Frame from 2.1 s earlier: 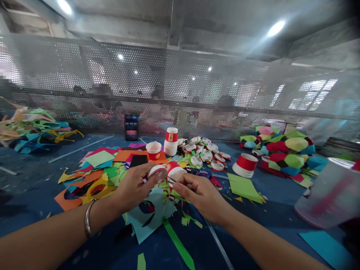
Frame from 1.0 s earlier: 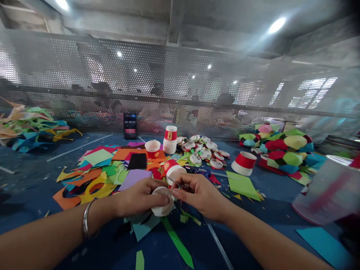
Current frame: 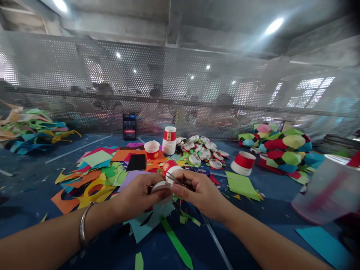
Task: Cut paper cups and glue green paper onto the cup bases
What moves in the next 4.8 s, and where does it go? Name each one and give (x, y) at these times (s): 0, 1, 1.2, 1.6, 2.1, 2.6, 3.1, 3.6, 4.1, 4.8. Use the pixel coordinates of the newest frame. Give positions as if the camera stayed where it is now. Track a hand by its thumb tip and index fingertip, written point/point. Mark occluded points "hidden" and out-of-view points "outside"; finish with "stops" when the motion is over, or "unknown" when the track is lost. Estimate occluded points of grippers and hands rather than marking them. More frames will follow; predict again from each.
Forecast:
white paper cup base: (161, 189) (161, 187) (161, 187) (162, 184) (166, 193) (172, 188) (160, 173) (161, 177) stops
scissors with dark handles: (181, 182) (179, 188) (177, 187) (177, 175) (180, 178) (184, 178) (177, 178) (174, 182) (174, 183) (173, 185)
left hand: (169, 192)/(165, 197) (173, 191)/(166, 196) (171, 190)/(166, 195) (172, 188)/(169, 176) (175, 190)/(173, 176) (169, 182)/(177, 179) (164, 185)/(166, 164) (160, 184)/(170, 168) stops
right hand: (172, 188)/(173, 190) (172, 190)/(180, 199) (173, 187)/(184, 199) (177, 174)/(177, 185) (172, 182)/(174, 188) (176, 178)/(175, 182) (177, 174)/(176, 187) (172, 180)/(177, 198) (172, 181)/(179, 198) (171, 182)/(181, 200)

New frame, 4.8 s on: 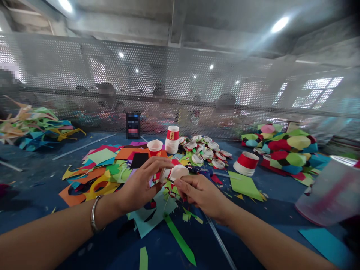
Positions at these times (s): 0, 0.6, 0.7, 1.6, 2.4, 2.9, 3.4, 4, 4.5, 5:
white paper cup base: (164, 175) (162, 182) (162, 182) (162, 180) (165, 186) stops
scissors with dark handles: (177, 183) (188, 179) (187, 180) (184, 182) (184, 183) (184, 183) (184, 182) (184, 182) (184, 182) (189, 178)
left hand: (162, 182)/(175, 167) (166, 175)/(169, 185) (168, 177)/(169, 186) (169, 184)/(173, 183) (176, 188)/(170, 197) (176, 188)/(168, 199) (177, 186)/(169, 200) (175, 187)/(166, 199) (176, 186)/(170, 194) (176, 187)/(173, 194)
right hand: (175, 180)/(184, 198) (179, 181)/(187, 188) (178, 182)/(187, 188) (176, 186)/(184, 193) (178, 186)/(187, 192) (178, 186)/(188, 194) (179, 184)/(188, 193) (179, 184)/(188, 194) (179, 184)/(189, 194) (181, 179)/(190, 189)

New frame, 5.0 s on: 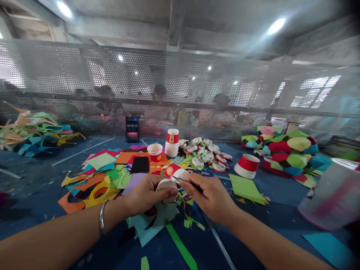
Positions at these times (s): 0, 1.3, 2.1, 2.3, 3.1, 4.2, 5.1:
white paper cup base: (167, 191) (162, 192) (161, 190) (164, 203) (159, 205) stops
scissors with dark handles: (190, 184) (189, 184) (186, 184) (188, 182) (186, 198) stops
cut red and white paper cup: (177, 173) (177, 173) (177, 173) (177, 173) (175, 175) (153, 141) (156, 145)
left hand: (177, 193)/(174, 200) (173, 185)/(172, 196) (172, 184)/(170, 190) (170, 195)/(172, 191) (170, 180)/(168, 173) (147, 141)/(145, 140) (152, 140)/(150, 139)
right hand: (182, 185)/(191, 195) (181, 186)/(183, 192) (179, 184)/(180, 192) (180, 184)/(184, 190) (179, 204)/(186, 203) (179, 204)/(187, 202) (178, 202)/(189, 201)

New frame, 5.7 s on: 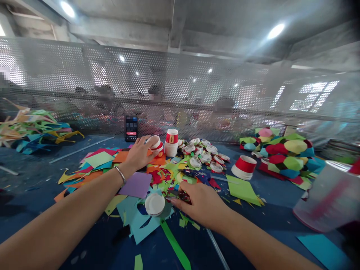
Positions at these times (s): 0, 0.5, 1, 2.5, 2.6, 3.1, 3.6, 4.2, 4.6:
white paper cup base: (155, 204) (155, 204) (155, 204) (155, 204) (155, 203) (155, 201) (153, 182) stops
scissors with dark handles: (182, 197) (182, 197) (182, 196) (182, 198) (181, 198) (180, 198) (176, 211) (173, 208) (179, 183)
green paper strip: (175, 245) (175, 245) (175, 245) (175, 245) (175, 245) (175, 245) (175, 245) (175, 245) (165, 204)
right hand: (173, 200)/(185, 199) (172, 200)/(185, 199) (172, 200)/(185, 199) (176, 203)/(184, 201) (176, 202)/(184, 201) (176, 202)/(182, 199) (169, 221)/(174, 210) (165, 221)/(168, 215) (169, 187)/(175, 190)

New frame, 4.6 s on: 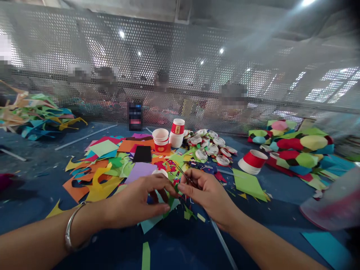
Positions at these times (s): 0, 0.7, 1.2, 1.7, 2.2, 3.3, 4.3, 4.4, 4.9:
scissors with dark handles: (188, 180) (176, 186) (176, 191) (177, 198) (186, 199) (180, 208) stops
green paper strip: (172, 198) (164, 186) (168, 193) (164, 193) (157, 214) stops
left hand: (168, 207)/(177, 199) (163, 190)/(169, 169) (163, 196)/(174, 174) (160, 198)/(170, 175) (157, 205)/(172, 186) (136, 218)/(140, 208) (124, 220)/(132, 214) (122, 219)/(132, 215) (120, 216)/(130, 216)
right hand: (177, 184)/(183, 186) (175, 188)/(179, 197) (173, 198)/(181, 206) (174, 201)/(184, 208) (181, 202)/(189, 203) (180, 213)/(183, 205) (178, 215)/(182, 206) stops

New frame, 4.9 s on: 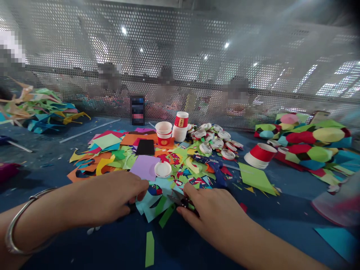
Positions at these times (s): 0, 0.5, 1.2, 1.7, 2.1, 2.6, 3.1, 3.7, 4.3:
scissors with dark handles: (183, 201) (183, 201) (183, 202) (191, 212) stops
blue hot glue gun: (216, 169) (216, 169) (216, 169) (216, 169) (216, 169) (217, 155) (230, 153) (208, 159) (212, 159)
small black paper piece: hidden hidden hidden (156, 168) (160, 163) (158, 163) (158, 159) (156, 150) (129, 127)
left hand: (123, 204)/(134, 206) (120, 207)/(131, 207) (124, 204)/(137, 208) (159, 175)/(160, 176) (162, 168)/(164, 164) (161, 164)/(161, 160) (159, 160)/(159, 156) (158, 150)/(158, 147) (132, 130)/(130, 123)
right hand: (183, 207)/(186, 197) (183, 207)/(186, 197) (182, 207)/(186, 196) (195, 181)/(203, 178) (211, 171)/(219, 168) (213, 156)/(219, 152) (221, 143)/(223, 146) (199, 162)/(207, 170) (197, 162)/(209, 176)

